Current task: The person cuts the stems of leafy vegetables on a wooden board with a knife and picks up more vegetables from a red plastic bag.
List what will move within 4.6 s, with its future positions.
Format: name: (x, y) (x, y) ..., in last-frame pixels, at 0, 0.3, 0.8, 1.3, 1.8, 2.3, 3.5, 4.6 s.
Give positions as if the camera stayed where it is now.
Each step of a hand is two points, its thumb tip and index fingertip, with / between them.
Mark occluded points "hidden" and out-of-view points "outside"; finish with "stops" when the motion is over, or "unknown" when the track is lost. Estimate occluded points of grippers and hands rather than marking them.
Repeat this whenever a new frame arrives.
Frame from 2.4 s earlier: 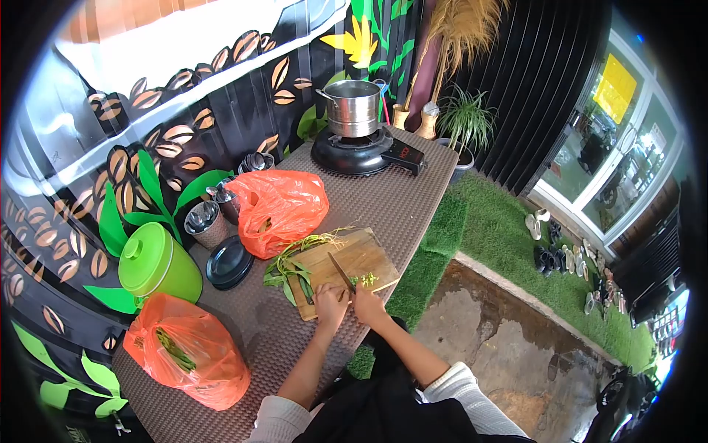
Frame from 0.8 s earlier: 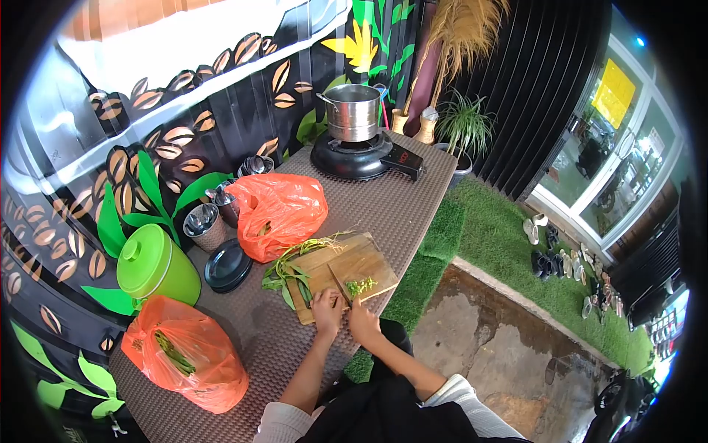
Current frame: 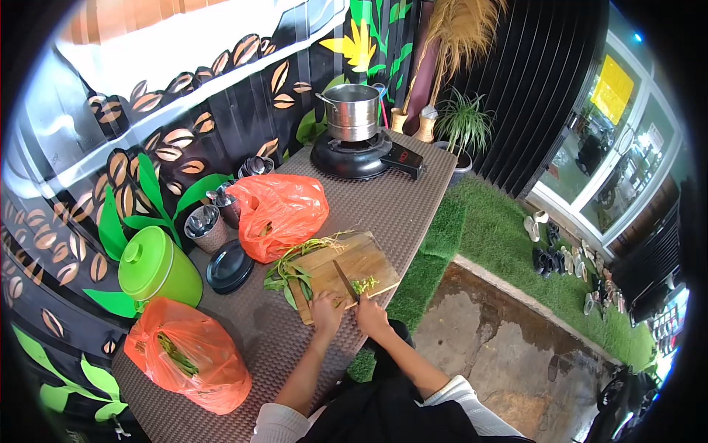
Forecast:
left hand: (343, 297)/(339, 295) (343, 296)/(341, 294) (345, 294)/(344, 293) (344, 296)/(345, 294) (343, 295)/(342, 293) (341, 296)/(340, 293) (339, 303)/(334, 296) (311, 305)/(307, 301)

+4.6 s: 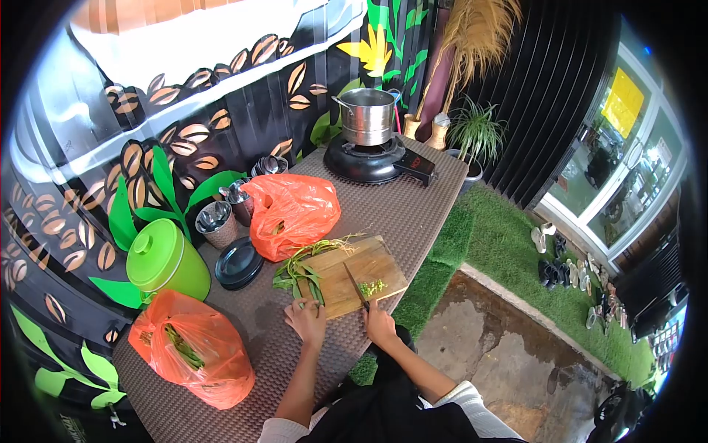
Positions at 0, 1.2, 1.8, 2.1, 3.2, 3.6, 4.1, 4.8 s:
leafy vegetable sprig: (313, 292) (341, 311) (349, 300) stops
left hand: (319, 305)/(316, 301) (340, 297)/(337, 298) (353, 294)/(352, 294) (355, 296)/(355, 293) (355, 295)/(352, 293) (355, 296)/(354, 295) (352, 297)/(347, 290) (351, 297)/(345, 293)

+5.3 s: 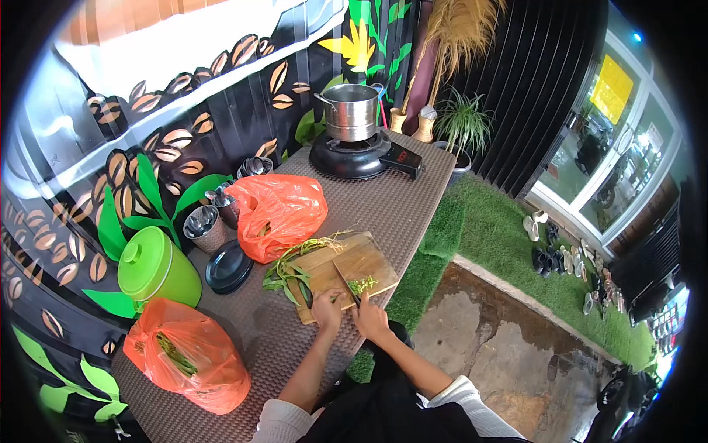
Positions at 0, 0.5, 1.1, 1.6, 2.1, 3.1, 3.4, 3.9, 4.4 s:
right hand: (356, 304)/(366, 296) (354, 309)/(363, 302) (353, 308)/(361, 302) (352, 311)/(360, 306) (349, 312)/(358, 307) (350, 310)/(358, 303) (350, 307)/(356, 300) (348, 311)/(356, 304) (346, 315)/(355, 303)

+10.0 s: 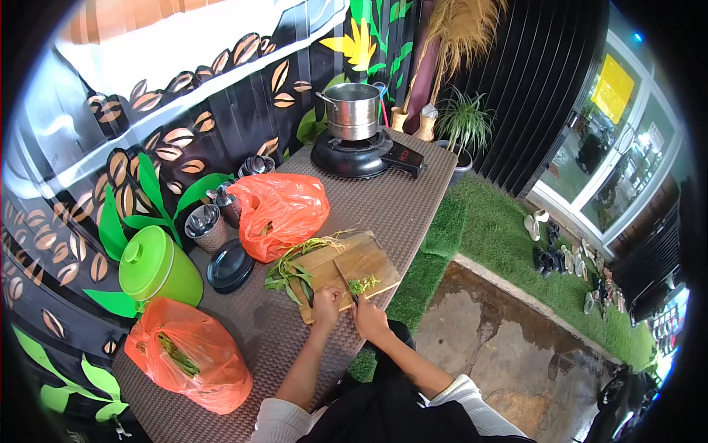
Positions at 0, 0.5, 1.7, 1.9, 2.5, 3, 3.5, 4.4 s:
leafy vegetable sprig: hidden hidden hidden hidden hidden (291, 280) (304, 291) (335, 297)
left hand: (341, 293)/(340, 289) (339, 289)/(336, 287) (338, 290)/(335, 288) (337, 291)/(334, 289) (332, 291)/(332, 288) (306, 285)/(302, 283) (308, 284)/(307, 283) (343, 292)/(341, 290)

